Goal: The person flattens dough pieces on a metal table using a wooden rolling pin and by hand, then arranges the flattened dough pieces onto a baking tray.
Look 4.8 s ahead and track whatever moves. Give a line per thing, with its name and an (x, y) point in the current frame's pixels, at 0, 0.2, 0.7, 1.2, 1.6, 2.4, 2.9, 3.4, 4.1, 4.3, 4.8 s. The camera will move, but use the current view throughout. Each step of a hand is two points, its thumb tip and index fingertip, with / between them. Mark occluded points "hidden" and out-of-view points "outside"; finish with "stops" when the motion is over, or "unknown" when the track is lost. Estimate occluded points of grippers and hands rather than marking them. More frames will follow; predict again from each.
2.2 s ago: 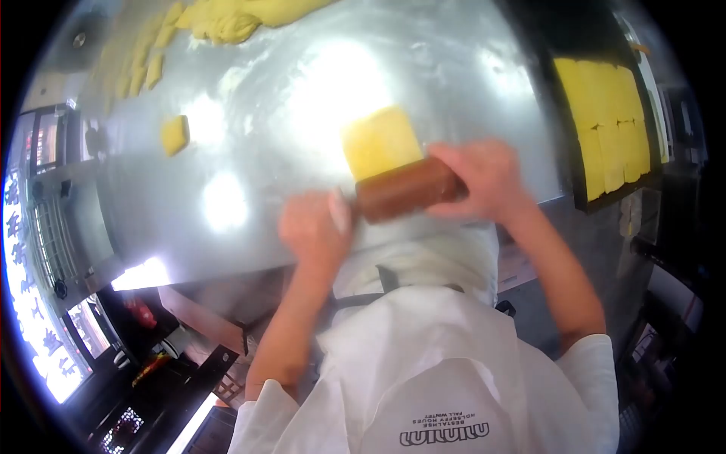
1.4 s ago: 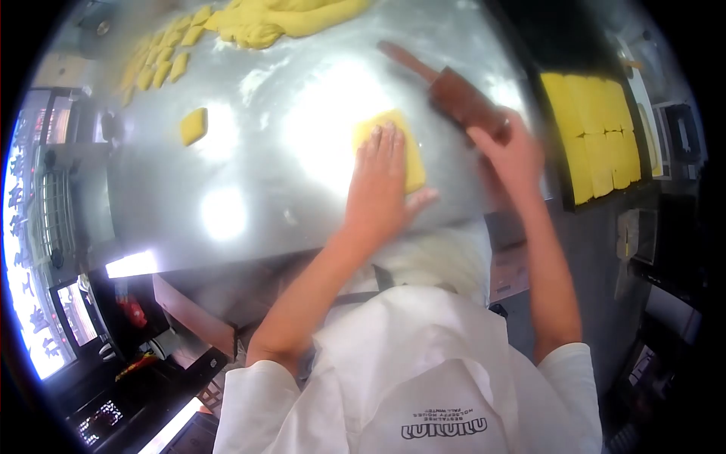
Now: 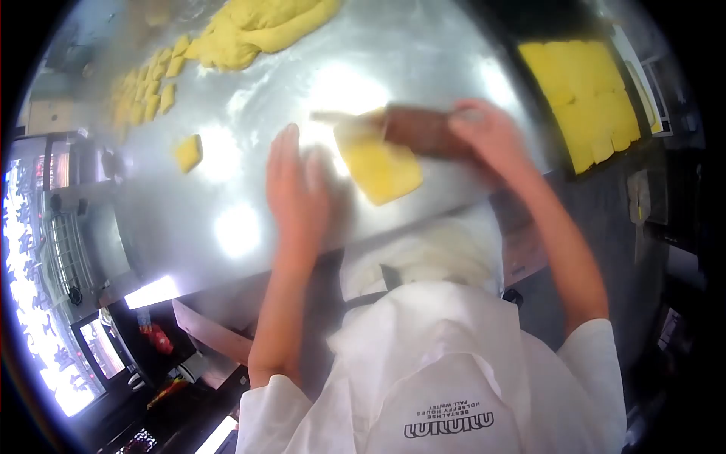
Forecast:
wooden rolling pin: (427, 131) (458, 83) (457, 86) (450, 82) (456, 84) stops
left hand: (315, 156)/(302, 133) (398, 185)/(366, 133) (440, 200)/(394, 145) (309, 158)/(294, 137) (383, 205)/(329, 149) (390, 228)/(370, 182) (423, 170)/(375, 121) (330, 156)/(307, 135) (360, 160)/(346, 124) (363, 163)/(352, 129) (359, 134)/(342, 127)
right hand: (447, 121)/(457, 108) (477, 103)/(489, 92) (476, 113)/(492, 98) (457, 130)/(457, 96) (401, 165)/(400, 135) (396, 184)/(405, 126) (436, 141)/(435, 123) (420, 108)/(410, 95) (442, 120)/(428, 116) (463, 125)/(445, 116) (456, 131)/(441, 122)

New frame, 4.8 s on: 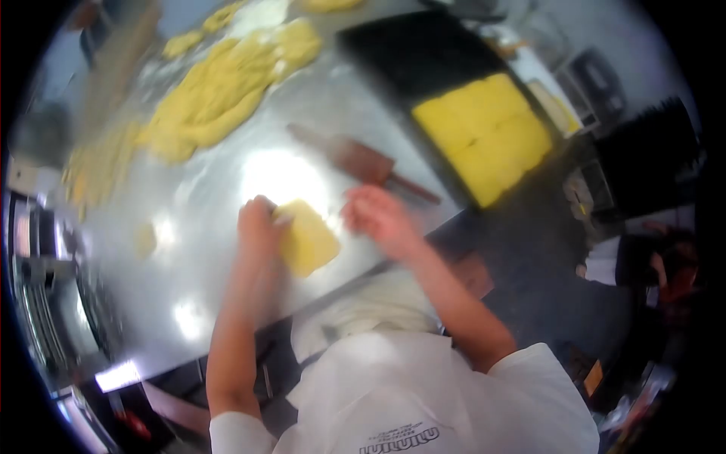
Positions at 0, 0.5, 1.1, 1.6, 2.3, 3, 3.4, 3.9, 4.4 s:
rectangular yellow dough sheet: (304, 237) (333, 228) (424, 172) (426, 82) (409, 85) (413, 79) (410, 78) (408, 79) (406, 83)
left hand: (285, 216)/(270, 213) (321, 240)/(313, 233) (385, 130)/(386, 136) (414, 63)/(409, 62) (406, 67)/(396, 64) (402, 81)/(395, 65) (416, 93)/(392, 74) (415, 91)/(390, 76) (399, 189)/(402, 152)
right hand: (360, 202)/(348, 197) (360, 213)/(338, 226) (448, 164)/(421, 143) (442, 91)/(439, 94) (429, 82)/(435, 92) (437, 82)/(443, 85) (406, 59)/(407, 54) (406, 63)/(407, 61) (427, 49)/(428, 44)

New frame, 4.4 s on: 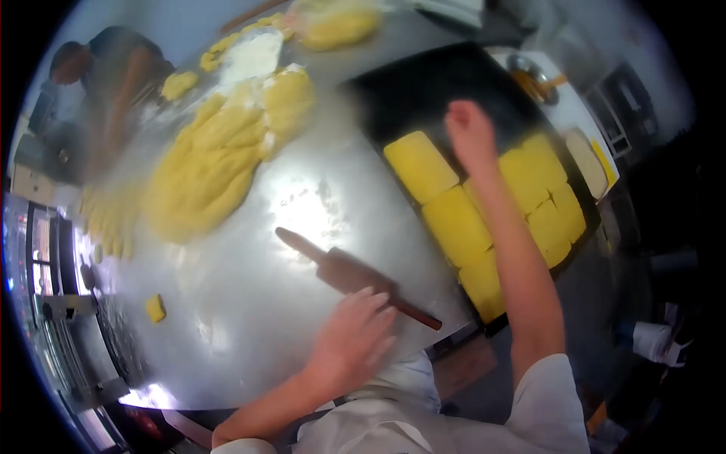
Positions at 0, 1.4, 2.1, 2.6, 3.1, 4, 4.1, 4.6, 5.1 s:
wooden rolling pin: (356, 277) (341, 287) (341, 283) (340, 286) (337, 289) (335, 291) (339, 288) (339, 286) (335, 291)
small square yellow dough piece: (155, 308) (162, 317) (151, 326) (154, 315) (170, 316) (227, 309) stops
left hand: (386, 343)/(392, 310) (158, 311)/(155, 310) (239, 293)/(212, 263) (154, 306)/(145, 304) (172, 314)/(164, 314) (217, 315)/(195, 291) (169, 287)/(157, 272) (156, 293)/(152, 276) (201, 306)/(186, 290)
right hand: (449, 117)/(451, 107) (353, 303)/(355, 275) (349, 301)/(350, 272) (351, 303)/(352, 273) (350, 306)/(351, 275) stops

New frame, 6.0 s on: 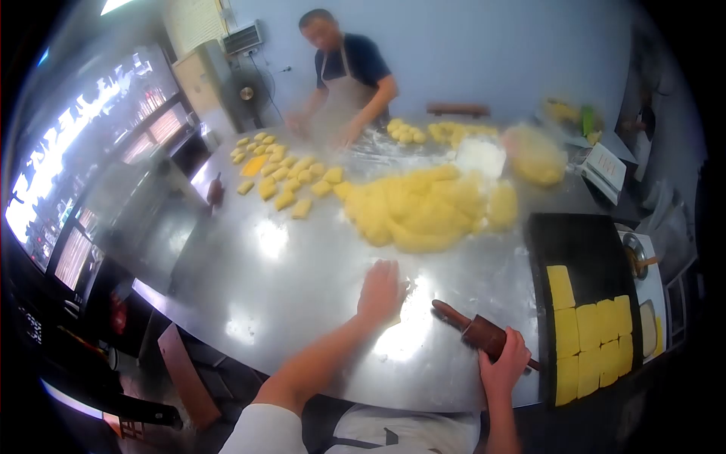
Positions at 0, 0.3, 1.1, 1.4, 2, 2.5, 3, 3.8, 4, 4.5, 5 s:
small square yellow dough piece: (386, 312) (387, 312) (414, 288) (409, 298) (409, 298) (409, 298) (414, 300) (420, 303) (415, 299) (415, 327) (422, 348)
left hand: (404, 284)/(395, 264) (384, 306)/(378, 289) (422, 309)/(414, 274) (358, 237)/(344, 215) (325, 179)/(315, 164) (329, 179)/(327, 171) (436, 309)/(424, 279) (434, 273)/(422, 254) (415, 296)/(406, 283) (419, 347)/(421, 333) (428, 366)/(428, 333)

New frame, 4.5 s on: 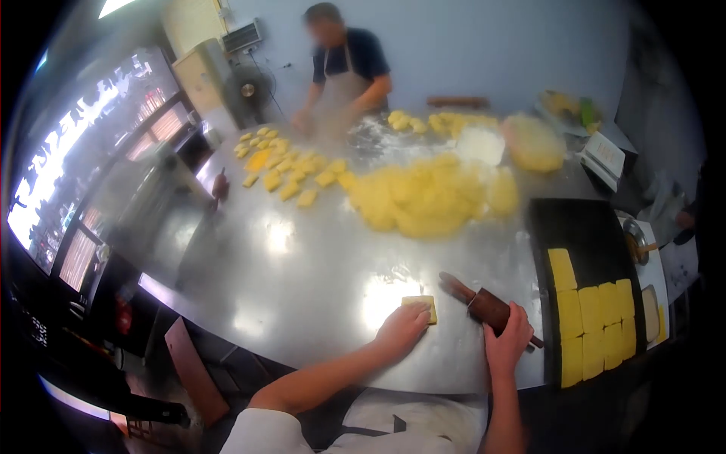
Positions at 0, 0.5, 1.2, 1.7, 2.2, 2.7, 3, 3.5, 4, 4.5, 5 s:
small square yellow dough piece: (421, 309) (428, 330) hidden hidden (425, 333) (422, 335) (425, 333) (420, 335) (425, 336) (415, 334) (406, 333)
left hand: (425, 328)/(427, 314) (434, 347)/(434, 314) (445, 326)/(432, 297) (454, 337)/(435, 299) (426, 351)/(428, 316) (418, 352)/(422, 316) (428, 352)/(433, 314) (413, 353)/(427, 316) (429, 351)/(436, 307) (446, 328)/(431, 298) (451, 335)/(436, 303)

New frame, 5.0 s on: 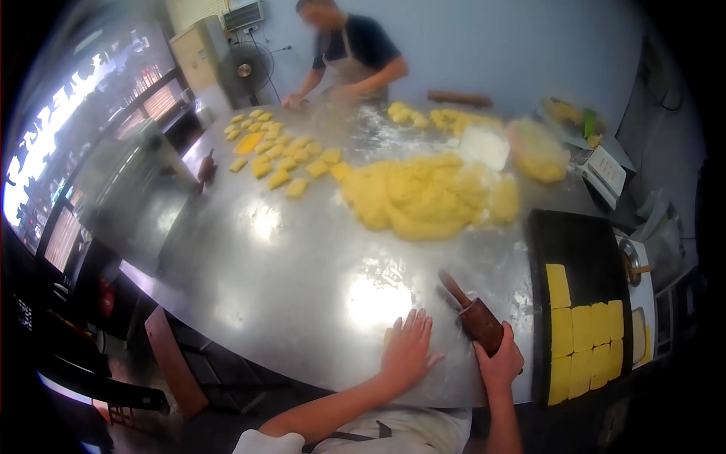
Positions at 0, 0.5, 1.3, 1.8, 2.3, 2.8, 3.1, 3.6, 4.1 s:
wooden rolling pin: (482, 326) (482, 325) (441, 337) (413, 346) (435, 340) (495, 343) (496, 346) (490, 341) (465, 347)
small square yellow dough piece: (394, 340) (397, 343) (401, 348) (401, 348) (401, 348) (400, 341) (409, 351) (428, 353) (422, 355)
left hand: (442, 349)/(429, 315) (436, 352)/(422, 316) (358, 320)/(356, 308) (369, 321)/(357, 334) (377, 311)/(369, 310) (403, 344)/(395, 340) (415, 361)/(411, 333) (442, 361)/(418, 322) (392, 332)/(383, 312)
right hand: (477, 348)/(506, 322) (478, 346)/(507, 321) (443, 359)/(462, 324) (418, 355)/(437, 323) (450, 328)/(464, 314) (487, 356)/(509, 345) (490, 366)/(512, 352) (483, 361)/(512, 343) (462, 366)/(483, 343)

